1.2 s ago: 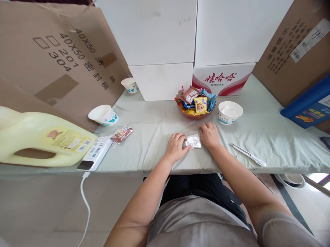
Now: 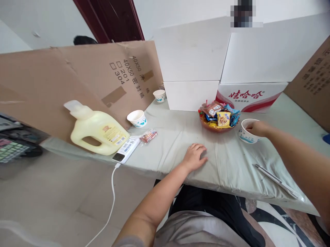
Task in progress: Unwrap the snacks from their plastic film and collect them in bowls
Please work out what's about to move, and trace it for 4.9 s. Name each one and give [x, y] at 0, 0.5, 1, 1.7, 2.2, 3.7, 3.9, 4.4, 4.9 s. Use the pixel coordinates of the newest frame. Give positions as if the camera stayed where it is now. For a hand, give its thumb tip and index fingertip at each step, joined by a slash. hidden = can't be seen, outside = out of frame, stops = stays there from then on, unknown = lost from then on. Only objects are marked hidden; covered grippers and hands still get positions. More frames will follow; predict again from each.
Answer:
clear plastic film: [148, 137] [155, 135] [199, 145] [203, 159] [209, 160] [216, 159] [217, 156] [219, 157] [223, 157]
brown snack packet: [149, 137] [171, 141] [200, 146] [202, 162] [210, 162] [210, 160] [206, 158] [214, 156] [214, 159]
metal tongs: [279, 183] [275, 175] [270, 177] [268, 173] [267, 170] [283, 179] stops
left hand: [207, 157]/[208, 150] [159, 138]/[154, 130] [197, 148]/[200, 143] [194, 158]/[196, 154] [199, 159]/[201, 157] [193, 146]/[194, 144] [196, 147]/[198, 145] [203, 155]/[206, 148] [201, 157]/[208, 152]
right hand: [242, 126]/[249, 131] [271, 173]/[268, 168] [264, 178]/[263, 170] [210, 162]/[204, 155] [238, 159]/[237, 155] [210, 169]/[205, 162] [202, 161]/[202, 154] [228, 144]/[233, 142] [237, 138]/[235, 138]

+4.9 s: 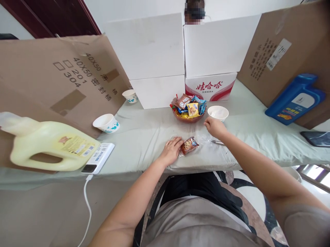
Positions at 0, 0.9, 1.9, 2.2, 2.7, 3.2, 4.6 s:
clear plastic film: [196, 143] [196, 147] [193, 145] [193, 153] [192, 151] [190, 146] [192, 152]
brown snack packet: [189, 145] [192, 148] [191, 149] [191, 149] [191, 149] [197, 146] [195, 147]
left hand: [178, 147]/[184, 141] [177, 149]/[189, 143] [176, 137]/[183, 134] [179, 137]/[188, 137] [181, 137]/[184, 134] [199, 154]/[201, 148] [190, 149]/[194, 144]
right hand: [206, 123]/[205, 124] [194, 131]/[194, 133] [198, 132]/[198, 133] [189, 143]/[191, 143] [197, 176]/[194, 175] [200, 180]/[194, 173] [210, 153]/[207, 147]

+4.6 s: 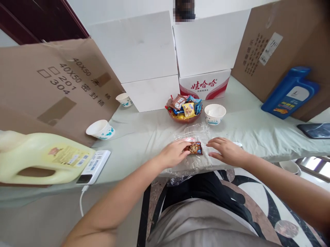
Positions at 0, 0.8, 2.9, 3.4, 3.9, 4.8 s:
clear plastic film: [190, 154] hidden [186, 149] [186, 149] [191, 162] [189, 157]
brown snack packet: [193, 148] [185, 148] [186, 104] stops
pink snack packet: hidden [189, 141] [182, 100] stops
left hand: [188, 151]/[192, 145] [183, 153]/[185, 142] unknown

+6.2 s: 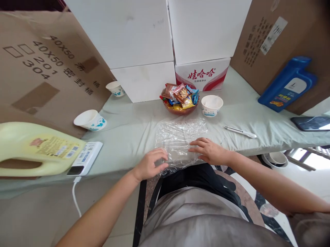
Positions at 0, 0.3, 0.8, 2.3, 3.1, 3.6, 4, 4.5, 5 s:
clear plastic film: [180, 143] [181, 142] [182, 143] [183, 137] [183, 136] [190, 133] [184, 134] [179, 133] [181, 134]
left hand: [167, 164]/[168, 161] [164, 173]/[167, 172] [163, 168]/[171, 165] [161, 134]/[160, 138] [162, 129]/[159, 130] [178, 140]/[172, 129] [174, 131]/[169, 129] [159, 124]/[159, 122] [148, 145]/[155, 144]
right hand: [199, 156]/[190, 152] [209, 160]/[207, 162] [211, 164]/[202, 160] [203, 137]/[201, 132] [199, 125]/[200, 126] [209, 123]/[210, 123] [200, 131]/[200, 126] [198, 134]/[197, 127] [198, 135]/[197, 127]

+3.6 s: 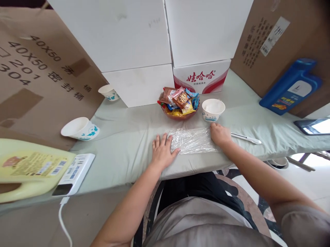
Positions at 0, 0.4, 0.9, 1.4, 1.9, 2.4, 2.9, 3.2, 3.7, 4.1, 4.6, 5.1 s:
clear plastic film: [192, 140] [186, 141] [180, 140] [182, 142] [190, 144] [191, 147] [188, 144] [188, 143] [200, 156] [197, 156] [192, 146] [194, 149]
left hand: [178, 148]/[172, 136] [174, 139]/[169, 136] [158, 132]/[158, 129] [146, 155]/[154, 154] [168, 153]/[172, 153] [166, 153]/[168, 154] [164, 142]/[166, 142] [173, 144]/[174, 141] [192, 155]/[191, 150] [195, 162]/[199, 157] [187, 158]/[196, 155] [190, 151]/[192, 150]
right hand: [211, 129]/[212, 129] [202, 138]/[201, 132] [200, 142]/[199, 133] [201, 142]/[199, 133] [211, 139]/[210, 133] [217, 154]/[214, 155] [206, 133]/[206, 133] [199, 136]/[200, 132] [221, 173]/[212, 169] [212, 165]/[204, 167] [188, 136]/[187, 135] [188, 137]/[188, 133]

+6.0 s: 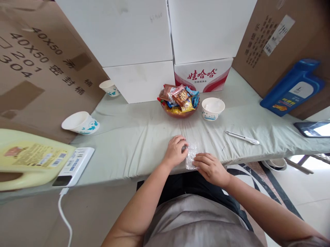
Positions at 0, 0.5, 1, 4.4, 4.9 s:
clear plastic film: [192, 156] [188, 145] [196, 141] hidden hidden
brown bowl of snacks: [179, 103] [179, 103] [179, 103] [242, 76] [212, 77]
left hand: [185, 148]/[188, 147] [184, 145]/[188, 141] [187, 147]/[187, 142] [186, 149]/[188, 147] [161, 139]/[167, 141]
right hand: [198, 166]/[192, 164] [193, 140]/[193, 140] [202, 139]/[198, 139] [233, 93]/[232, 92] [153, 125]/[152, 123]

